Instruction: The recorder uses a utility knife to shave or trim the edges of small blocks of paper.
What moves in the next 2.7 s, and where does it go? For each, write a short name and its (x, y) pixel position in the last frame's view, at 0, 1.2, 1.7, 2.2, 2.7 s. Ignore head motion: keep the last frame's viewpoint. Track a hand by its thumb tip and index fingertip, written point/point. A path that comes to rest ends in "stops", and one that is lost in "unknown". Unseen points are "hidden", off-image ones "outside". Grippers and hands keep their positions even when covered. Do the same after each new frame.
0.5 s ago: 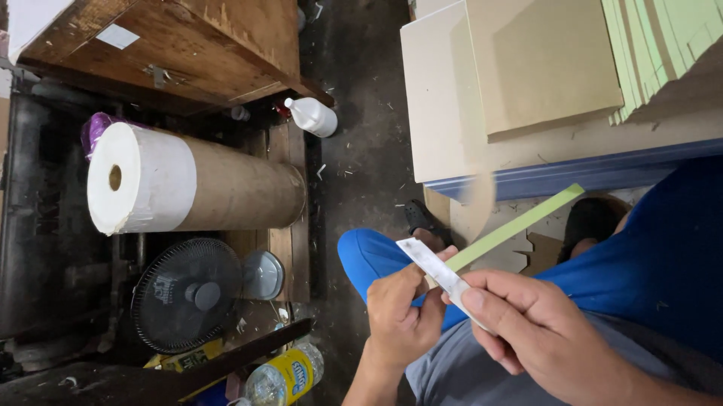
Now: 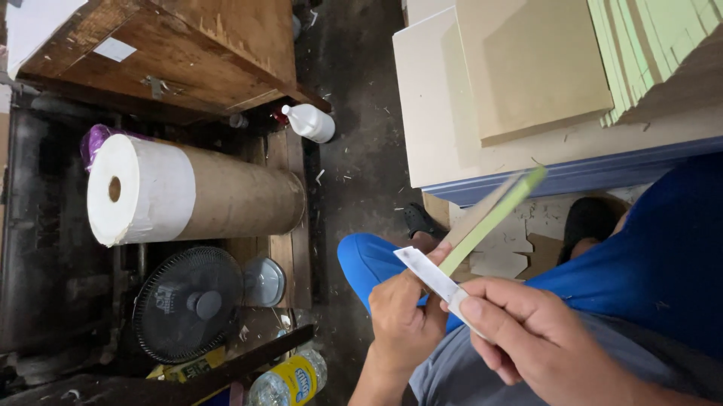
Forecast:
white-handled utility knife: (442, 285) (454, 303) (451, 302) (450, 283) (477, 275)
small green paper block with brown backing: (483, 227) (434, 208) (436, 207) (465, 216) (473, 220)
left hand: (443, 281)/(440, 251) (410, 265)/(388, 242) (410, 266)/(388, 241) (443, 276)/(418, 247) (437, 272)/(427, 249)
right hand: (477, 305)/(455, 306) (472, 323)/(459, 327) (464, 321)/(455, 327) (467, 308)/(446, 308) (502, 287)/(491, 303)

